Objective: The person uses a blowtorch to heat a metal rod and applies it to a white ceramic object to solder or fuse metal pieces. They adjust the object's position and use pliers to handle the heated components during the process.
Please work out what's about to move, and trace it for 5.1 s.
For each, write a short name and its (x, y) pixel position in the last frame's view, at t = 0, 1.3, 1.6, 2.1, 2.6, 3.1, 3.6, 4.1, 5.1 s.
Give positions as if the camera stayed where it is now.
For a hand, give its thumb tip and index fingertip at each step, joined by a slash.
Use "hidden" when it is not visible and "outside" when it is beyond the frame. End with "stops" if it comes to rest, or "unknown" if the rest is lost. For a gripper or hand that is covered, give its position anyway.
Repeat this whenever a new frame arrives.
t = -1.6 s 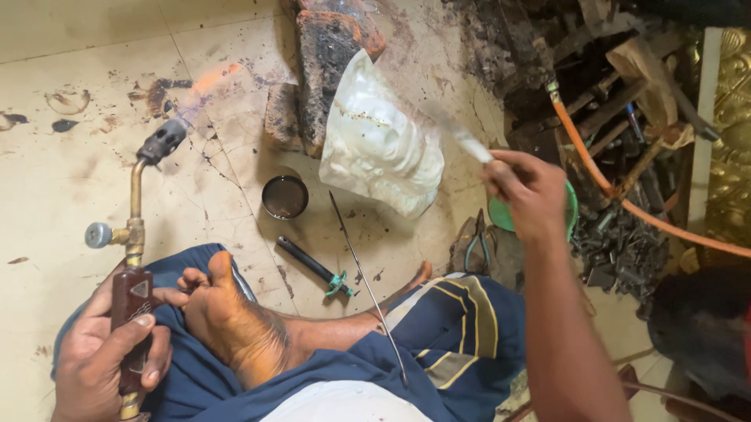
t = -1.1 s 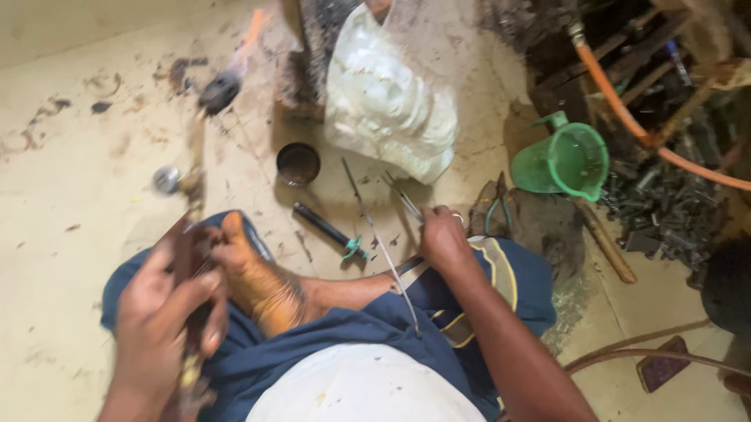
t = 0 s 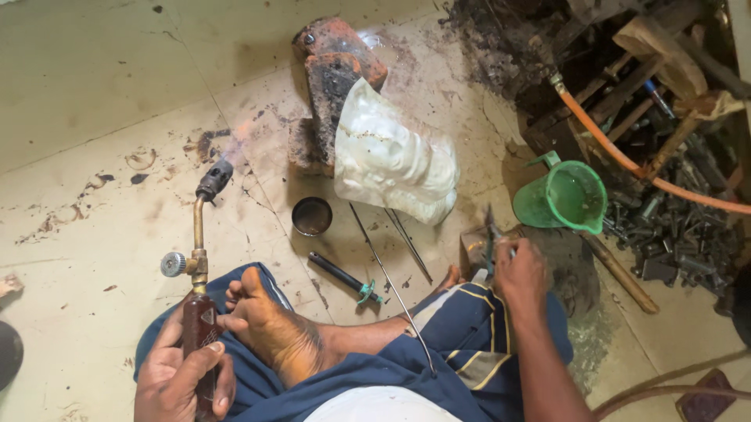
gas blowtorch with brown handle: (199, 284) (186, 301) (186, 294) (198, 283) (226, 263) (256, 239) (266, 190) (262, 213) (237, 207)
teal-handled pliers: (492, 238) (308, 209) (361, 205) (424, 162) (378, 122) (325, 177) (326, 196) (333, 162) (288, 199)
white embossed face-shaped piece: (393, 155) (393, 155) (418, 158) (424, 80) (392, 63) (365, 102) (376, 122) (384, 102) (353, 135)
left hand: (218, 349)/(213, 295) (202, 363)/(194, 308) (200, 360)/(196, 307) (211, 348)/(212, 299) (234, 311)/(234, 275) (263, 276)/(266, 247) (283, 219)/(282, 206) (269, 245)/(269, 209) (247, 240)/(248, 210)
right hand: (502, 237)/(511, 246) (325, 216)/(314, 222) (361, 206)/(349, 225) (446, 172)/(430, 201) (410, 133)/(390, 163) (363, 190)/(337, 220) (347, 218)/(329, 244) (359, 195)/(340, 221) (322, 240)/(305, 269)

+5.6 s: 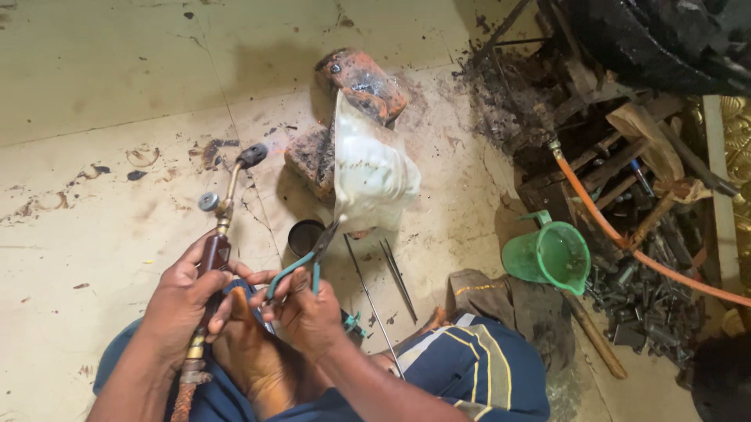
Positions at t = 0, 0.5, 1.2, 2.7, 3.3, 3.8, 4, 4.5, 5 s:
gas blowtorch with brown handle: (221, 232) (218, 247) (238, 241) (234, 212) (241, 205) stops
teal-handled pliers: (313, 256) (324, 215) (320, 204) (348, 219) (347, 213) (338, 208) (336, 211) (351, 145) outside
white embossed face-shaped piece: (372, 170) (382, 154) (384, 151) (395, 151) (392, 142) (390, 148) (395, 152) (408, 165) (427, 69)
left hand: (229, 271)/(232, 230) (228, 285)/(226, 243) (248, 281)/(253, 241) (242, 196)/(213, 159) (362, 238)/(324, 223) (331, 215)/(319, 218) (327, 219)/(321, 222) (331, 169)/(325, 140) (299, 112)/(280, 107)
right hand: (303, 266)/(282, 289) (317, 224)/(293, 244) (308, 212)/(287, 232) (327, 229)/(321, 248) (325, 237)/(315, 233) (322, 322)/(316, 284) (383, 347)/(375, 313) (472, 332)/(471, 309) (528, 233)/(527, 221)

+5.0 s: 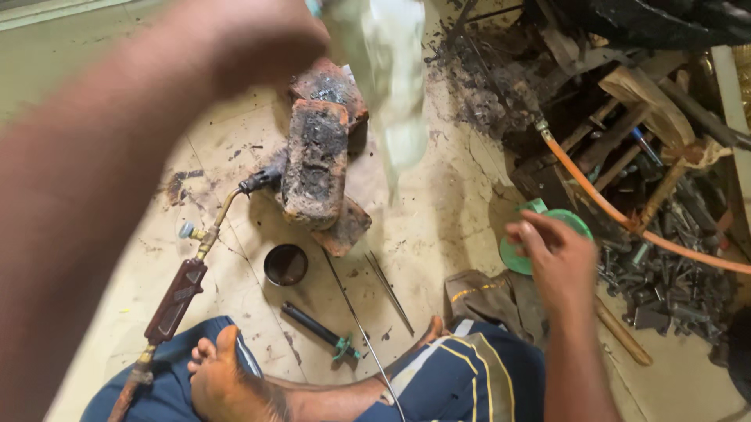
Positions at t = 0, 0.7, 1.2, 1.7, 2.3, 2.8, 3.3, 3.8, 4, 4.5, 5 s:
teal-handled pliers: (315, 7) hidden hidden hidden (218, 15) (307, 231) (290, 273) (313, 231) (312, 229) (284, 259) (268, 251)
white embossed face-shaped piece: (385, 70) (141, 42) (117, 61) (134, 48) (320, 54) (349, 167) (344, 203) (362, 174) (359, 171) (342, 179) (324, 180)
short red scorched brick: (329, 88) (329, 88) (329, 88) (317, 91) (391, 148) (394, 153) (396, 163) (398, 155) (410, 163) (405, 206) (408, 202)
long soot-blackened brick: (315, 162) (312, 163) (276, 148) stops
left hand: (256, 137)/(239, 135) (231, 325)/(191, 352) (231, 336)/(191, 360) (220, 345)/(188, 362) (190, 69)/(177, 48) (312, 258)/(290, 237) (298, 289)/(273, 266) (318, 258)/(295, 226) (314, 258)/(293, 222) (285, 281)/(266, 258) (273, 282)/(245, 244)
right hand: (524, 229)/(523, 216) (346, 101)/(346, 97) (375, 154)/(378, 142) (334, 142)/(356, 73) (422, 189)/(463, 164) (421, 155)/(426, 150) (430, 165)/(429, 163) (386, 161)/(431, 119) (395, 162)/(450, 126) (425, 188)/(438, 176) (424, 187)/(443, 175)

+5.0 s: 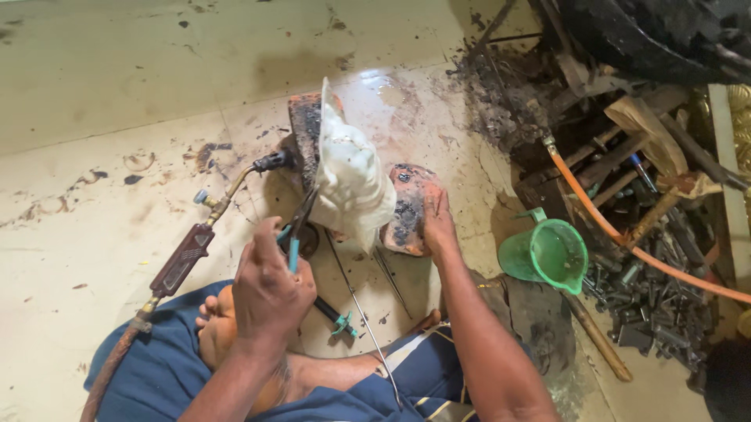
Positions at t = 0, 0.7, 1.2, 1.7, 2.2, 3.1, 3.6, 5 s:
gas blowtorch with brown handle: (208, 225) (208, 225) (208, 225) (208, 225) (208, 225) (143, 245) (127, 332) (143, 324)
metal tweezers: (393, 281) (393, 281) (393, 281) (393, 281) (393, 281) (386, 268) (394, 315) (319, 269)
teal-handled pliers: (295, 229) (271, 239) (242, 258) (290, 311) (375, 338) (445, 298) stops
white embossed face-shaped piece: (351, 173) (329, 181) (320, 190) stops
left hand: (294, 257)/(277, 219) (274, 258)/(260, 230) (251, 282)/(234, 251) (310, 341)/(264, 284) (233, 299)/(204, 273) (165, 254)/(157, 232) (146, 341)/(161, 312) (160, 341)/(172, 306)
right hand: (427, 196)/(444, 188) (429, 203)/(447, 196) (444, 201)/(456, 199) (328, 338)/(312, 314) (374, 351)/(370, 334) (402, 288)/(412, 276) (415, 311)/(423, 305) (324, 279)/(320, 273)

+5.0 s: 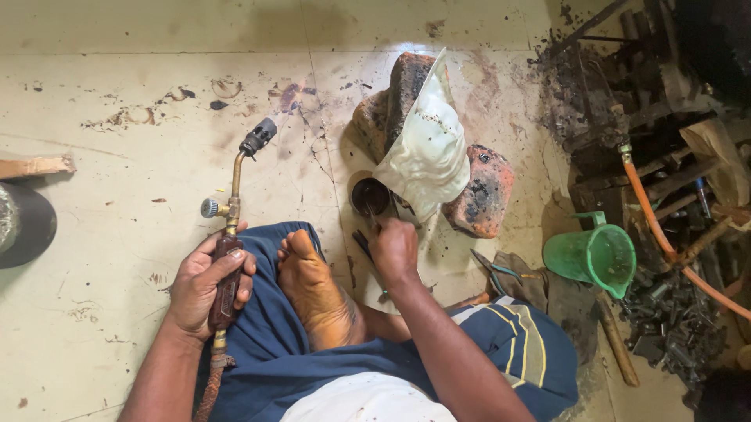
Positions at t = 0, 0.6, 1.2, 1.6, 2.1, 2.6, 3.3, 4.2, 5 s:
gas blowtorch with brown handle: (231, 232) (225, 232) (223, 227) (220, 226) (216, 224) (248, 282) (447, 261) (434, 251) (447, 259)
metal tweezers: (375, 220) (484, 198) (475, 159) (477, 156) (494, 161) (441, 267) (556, 318) (532, 304) (572, 328)
right hand: (380, 231)/(376, 224) (504, 231)/(502, 219) (501, 183)/(498, 173) (500, 184)/(500, 168) (511, 198)/(513, 184) (452, 287)/(455, 279) (412, 216)/(431, 235) (397, 238)/(409, 188) (408, 251)/(438, 230)

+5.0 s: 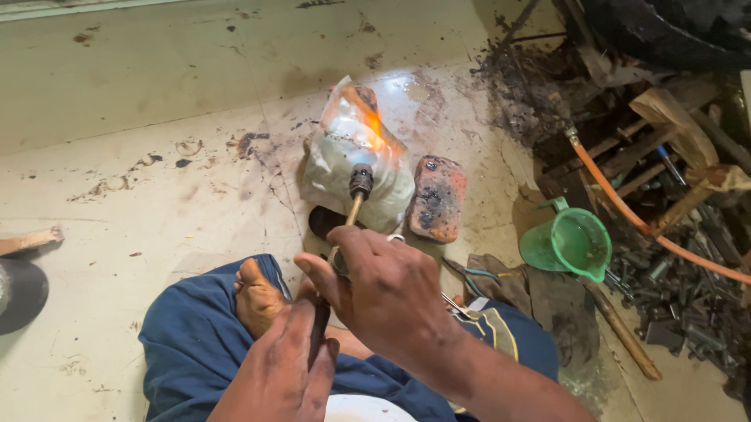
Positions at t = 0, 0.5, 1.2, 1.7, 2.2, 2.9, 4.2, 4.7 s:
gas blowtorch with brown handle: (334, 264) (324, 264) (321, 260) (323, 260) (326, 262) (327, 262) (326, 249) (326, 251)
metal tweezers: (455, 306) (445, 295) (447, 303) (449, 302) (450, 302) (450, 303) (438, 296) (437, 296)
left hand: (329, 351)/(312, 285) (316, 350)/(296, 276) (315, 342)/(289, 269) (318, 343)/(292, 268) stops
right hand: (300, 262)/(331, 241) (288, 258)/(326, 257) (296, 271)/(321, 239) (300, 269)/(324, 241) (302, 266)/(328, 242) (300, 265)/(326, 241) (297, 255)/(315, 238) (297, 259)/(319, 245)

